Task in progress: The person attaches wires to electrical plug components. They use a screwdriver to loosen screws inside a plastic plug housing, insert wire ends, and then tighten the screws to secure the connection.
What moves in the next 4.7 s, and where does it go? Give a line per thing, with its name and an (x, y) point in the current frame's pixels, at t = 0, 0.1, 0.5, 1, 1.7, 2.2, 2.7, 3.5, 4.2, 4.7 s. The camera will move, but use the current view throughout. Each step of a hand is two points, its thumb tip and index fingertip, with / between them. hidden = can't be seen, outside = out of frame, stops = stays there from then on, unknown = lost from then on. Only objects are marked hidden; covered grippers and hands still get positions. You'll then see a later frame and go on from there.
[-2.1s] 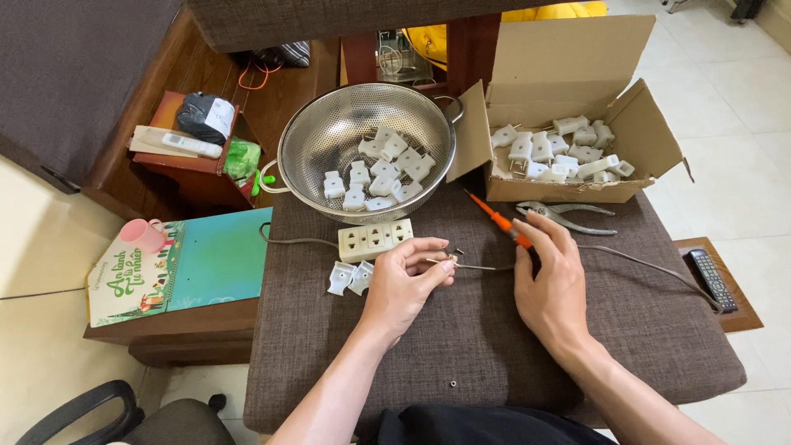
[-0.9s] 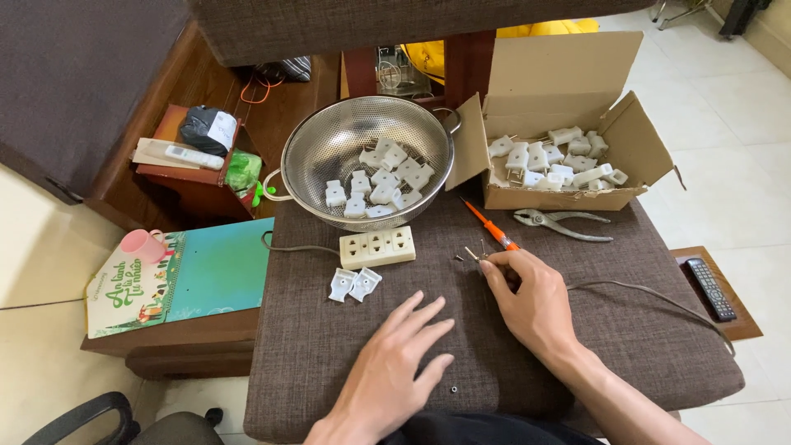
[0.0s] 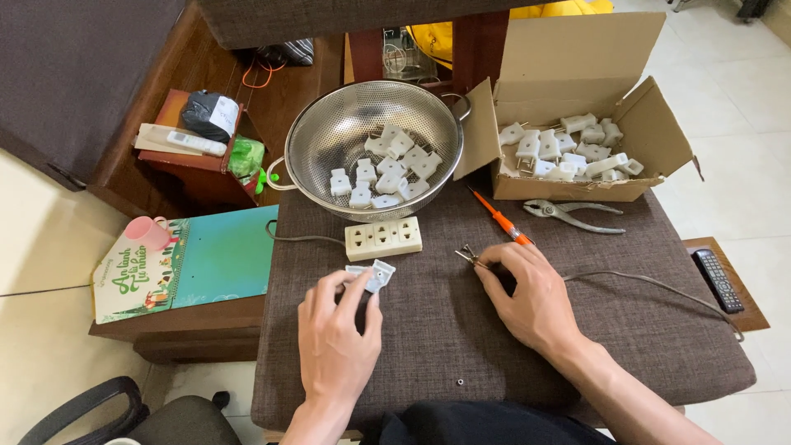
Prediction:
white plug housing half: (356, 274) (353, 278) (353, 287) (468, 297) (467, 281) (466, 272) (462, 271) (462, 271) (464, 267) (468, 233)
grey power cord with metal prongs: (494, 268) (494, 269) (497, 266) (501, 265) (502, 267) (501, 267) (516, 267) (562, 222) (523, 273) (503, 277)
left hand: (372, 299)/(368, 271) (371, 298)/(364, 269) (355, 291)/(349, 268) (472, 303)/(474, 298) (471, 284)/(472, 281) (472, 278)/(465, 277) (466, 275)/(469, 254) (466, 271)/(469, 258) (466, 271)/(478, 261) (474, 238)/(487, 235)
right hand: (479, 269)/(481, 269) (479, 270)/(481, 270) (482, 268)/(483, 266) (485, 264)/(488, 265) (483, 263)/(488, 260) (484, 262)/(487, 259) (494, 257)/(493, 246) (553, 150)/(500, 171) (504, 243)/(483, 251) (487, 250)/(482, 260)

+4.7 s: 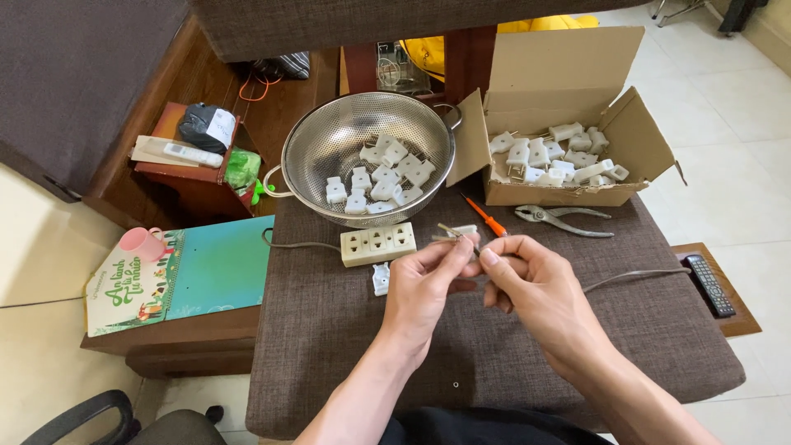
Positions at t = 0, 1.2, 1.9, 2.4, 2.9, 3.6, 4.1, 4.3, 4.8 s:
white plug housing half: (463, 235) (441, 208) (470, 233) (474, 235) (475, 241) (479, 241) (479, 242) (478, 246) (477, 249)
grey power cord with metal prongs: (498, 278) (464, 251) (484, 316) (498, 315) (503, 315) (510, 313) (511, 314) (512, 316) (516, 318)
left hand: (469, 240)/(482, 238) (451, 202)/(459, 204) (488, 255)/(491, 246) (478, 256)/(483, 251) (482, 259)/(489, 249) (480, 254)/(476, 227) (481, 251)/(480, 231) (483, 252)/(480, 235) (482, 256)/(464, 250)
right hand: (482, 252)/(478, 262) (470, 251)/(457, 258) (480, 242)/(481, 228) (488, 239)/(488, 235) (486, 235)/(484, 231) (490, 235)/(486, 225) (489, 234)/(485, 228) (488, 238)/(484, 233) (492, 241)/(482, 244)

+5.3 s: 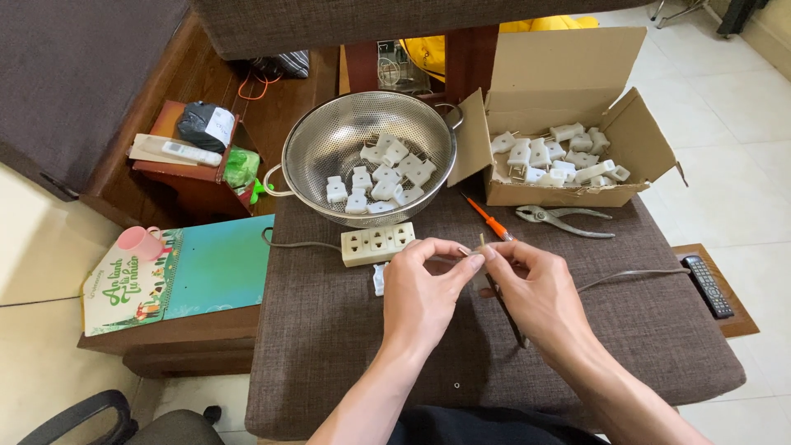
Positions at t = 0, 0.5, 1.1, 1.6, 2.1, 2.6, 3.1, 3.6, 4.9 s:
white plug housing half: (477, 257) (475, 260) (475, 268) (477, 274) (475, 272) (474, 276) (474, 290) (471, 299) (463, 288)
grey power cord with metal prongs: (513, 324) (516, 327) (517, 331) (518, 336) (516, 334) (577, 291) (575, 293) (576, 296) (576, 301)
left hand: (478, 263)/(470, 256) (474, 262)/(470, 250) (466, 267)/(468, 259) (468, 262)/(467, 251) (468, 259)/(465, 243) (467, 262)/(466, 245) (463, 270)/(462, 255) (463, 275)/(465, 270) (455, 270)/(465, 271)
right hand: (484, 251)/(477, 253) (482, 253)/(477, 256) (480, 258)/(475, 262) (484, 258)/(474, 264) (484, 256)/(474, 261) (483, 259)/(475, 265) (478, 273)/(471, 271) (473, 282)/(464, 276) (466, 295)/(468, 293)

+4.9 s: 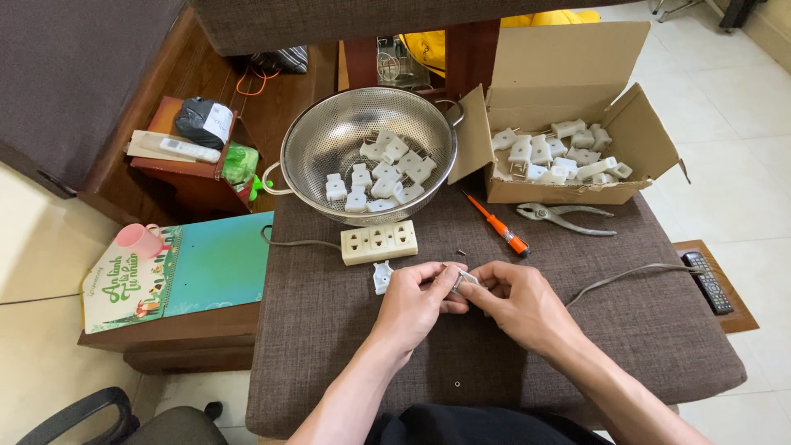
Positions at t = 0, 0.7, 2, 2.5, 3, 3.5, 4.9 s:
white plug housing half: (463, 283) (459, 277) (472, 290) (477, 303) stops
grey power cord with metal prongs: (577, 297) (576, 292) (520, 318) (534, 340) (534, 340) (531, 340) (526, 338)
left hand: (455, 265)/(466, 267) (446, 261)/(458, 261) (459, 272)/(470, 272) (468, 283)/(475, 281) stops
right hand: (467, 290)/(468, 288) (468, 283)/(463, 283) (489, 254)/(481, 254) (446, 288)/(426, 281) (443, 286)/(417, 279) (440, 282)/(404, 255) (440, 275)/(412, 257)

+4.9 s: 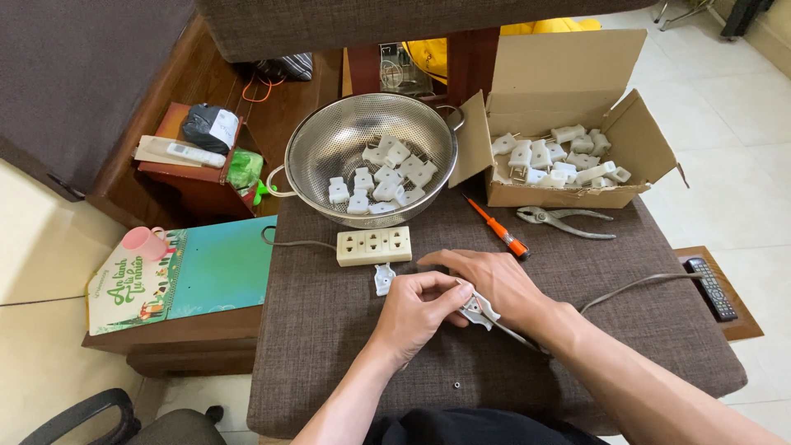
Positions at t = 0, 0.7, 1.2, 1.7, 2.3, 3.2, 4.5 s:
white plug housing half: (477, 309) (466, 313) (465, 304) (456, 286) (456, 283) (454, 281) (448, 281)
white plug housing half: (384, 279) (388, 275) (436, 267) (458, 258) (496, 263) (501, 259) (451, 276)
grey power cord with metal prongs: (529, 342) (522, 336) (511, 327) (507, 311) (508, 310) (501, 306) (549, 293)
left hand: (476, 290)/(476, 286) (455, 298)/(459, 296) (453, 288)/(459, 287) (445, 267)/(448, 265) (446, 265)/(447, 263) (444, 264)/(444, 261) (436, 259)/(446, 270)
right hand: (443, 279)/(416, 261) (428, 302)/(395, 275) (453, 293)/(444, 277) (469, 263)/(464, 257) (491, 246)/(490, 245) (502, 272)/(498, 244) (449, 288)/(444, 267)

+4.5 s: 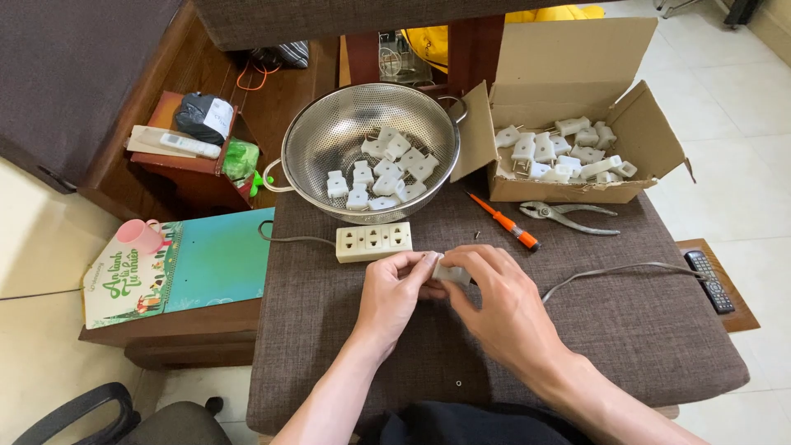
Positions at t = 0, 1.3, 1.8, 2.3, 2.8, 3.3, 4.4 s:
white plug housing half: (450, 277) (451, 272) (450, 271) (439, 266) stops
white plug housing half: (452, 272) (452, 269) (451, 268) (439, 262) stops
grey power cord with metal prongs: (554, 289) (562, 283) (559, 295) (570, 286) (481, 309) (487, 310) (475, 307)
left hand: (437, 255)/(447, 266) (451, 266)/(449, 255) (449, 260)/(443, 251) (435, 247)/(441, 263) (436, 250)/(442, 264) stops
right hand: (451, 284)/(445, 263) (452, 283)/(457, 286) (450, 278)/(453, 300) (462, 257)/(450, 275) (480, 260)/(470, 238) (493, 253)/(485, 246) (467, 273)/(457, 251)

